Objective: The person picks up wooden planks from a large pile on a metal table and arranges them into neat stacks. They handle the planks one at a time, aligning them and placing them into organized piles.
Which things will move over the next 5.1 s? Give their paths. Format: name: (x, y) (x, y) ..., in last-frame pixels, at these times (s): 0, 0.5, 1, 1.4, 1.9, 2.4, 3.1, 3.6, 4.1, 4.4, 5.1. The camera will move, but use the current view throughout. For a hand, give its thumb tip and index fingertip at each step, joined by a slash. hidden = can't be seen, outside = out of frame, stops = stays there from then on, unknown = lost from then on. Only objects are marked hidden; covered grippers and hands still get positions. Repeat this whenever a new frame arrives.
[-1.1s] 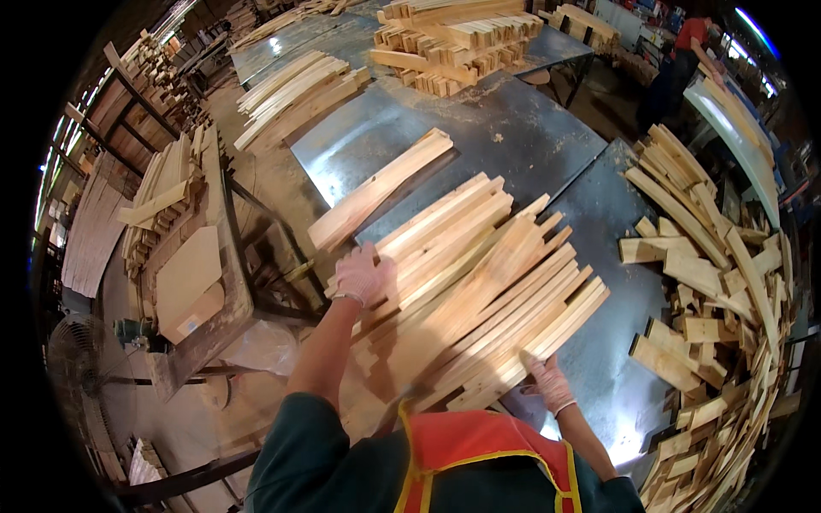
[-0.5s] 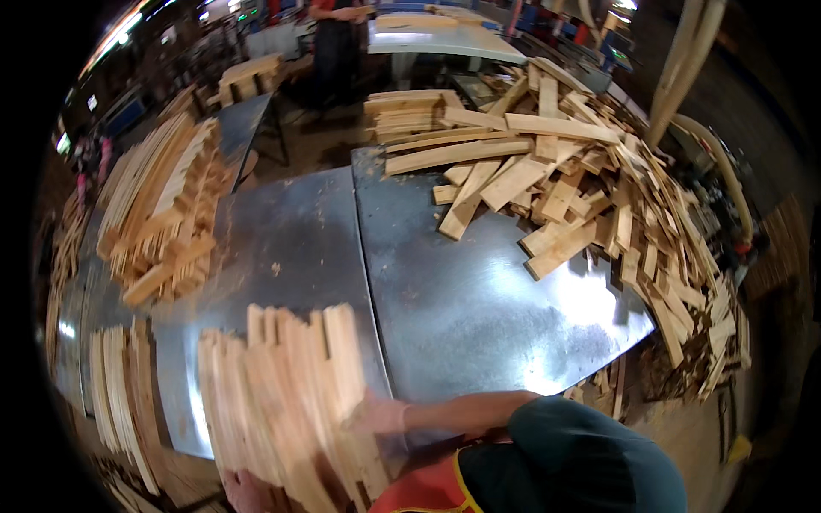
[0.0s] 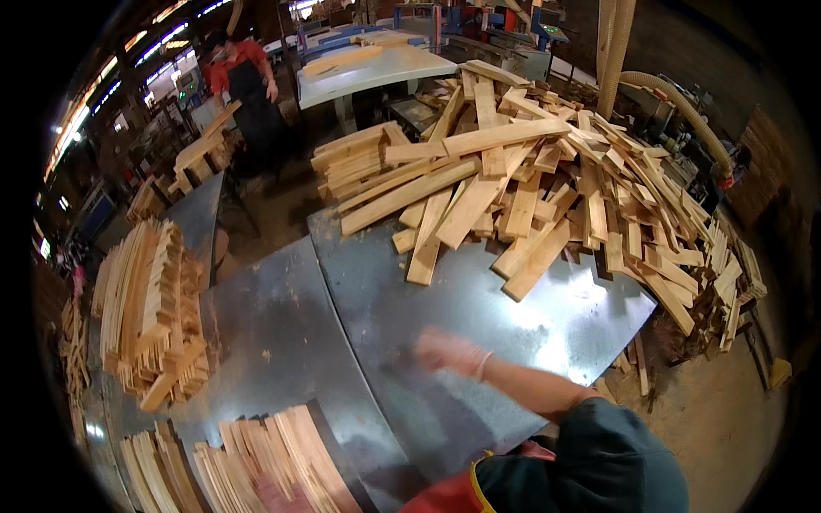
bundle of pale wooden planks: (282, 468) (296, 505) stops
wide knotted wooden plank: (505, 136) (505, 136) (505, 136) (494, 141) (503, 235) (501, 300) (464, 346) (461, 346) (361, 421) (357, 434) (345, 486)
long wooden plank: (489, 126) (489, 126) (491, 132) (487, 134) (467, 224) (438, 284) (412, 296) (412, 296) (410, 295) (405, 310) (372, 438)
smooth pinkish wooden plank: (410, 194) (410, 194) (410, 194) (419, 199) (390, 249) (401, 304) (352, 436) (327, 471) (344, 488) stops
pair of overlapping wooden planks: (391, 183) (391, 183) (395, 184) (394, 184) (380, 268) (396, 339) stops
broad pale wooden plank: (477, 199) (477, 199) (477, 199) (474, 208) (522, 285) (519, 333) stops
left hand: (311, 481)/(282, 465) (430, 273)/(405, 255) (406, 183)/(407, 159) (416, 180)/(420, 159) (446, 308)/(449, 294) (437, 441)/(433, 420) (393, 479)/(374, 465) (355, 512)/(325, 496) (416, 477)/(372, 471) (412, 489)/(378, 478) outside/(367, 508)
right hand: (427, 341)/(422, 347) (510, 174)/(512, 182) (508, 173)/(512, 174) (502, 183)/(507, 176) (521, 304)/(526, 278) (495, 317)/(508, 278) (450, 360)/(461, 329) (462, 334)/(466, 313) (422, 358)/(421, 328) (436, 371)/(434, 338) (418, 504)/(414, 476)

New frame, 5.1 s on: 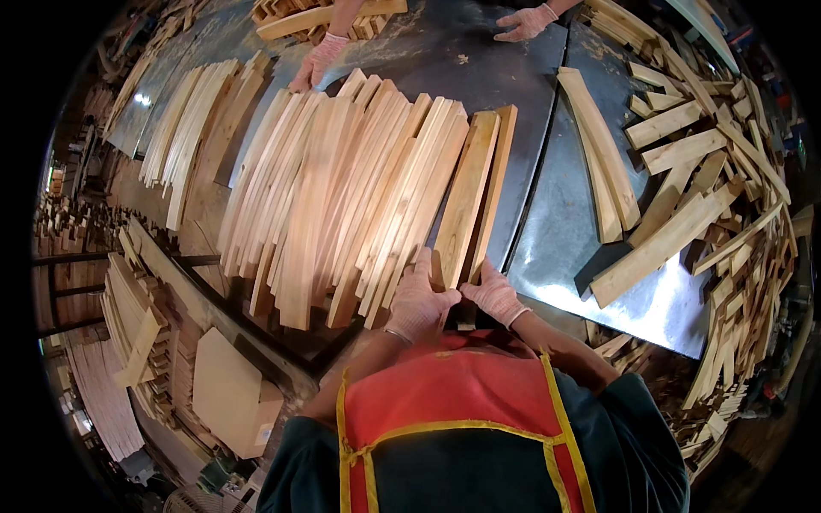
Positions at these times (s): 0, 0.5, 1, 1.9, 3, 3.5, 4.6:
wide knotted wooden plank: (464, 199) (464, 232) (465, 178) (520, 213) (634, 230) (612, 172) (526, 17)
broad pale wooden plank: (665, 244) (665, 244) (665, 244) (665, 244) (665, 244) (654, 242) (648, 260)
left hand: (453, 295)/(421, 249) (441, 281)/(461, 259) (446, 286)/(418, 221) (481, 278)/(488, 238) (604, 285)/(627, 287) (591, 230)/(581, 209) (509, 33)/(514, 32)
right hand: (461, 287)/(478, 260) (444, 284)/(453, 266) (453, 242)/(441, 230) (537, 236)/(518, 218) (641, 303)/(635, 272) (633, 301)/(626, 275) (648, 234)/(674, 223)

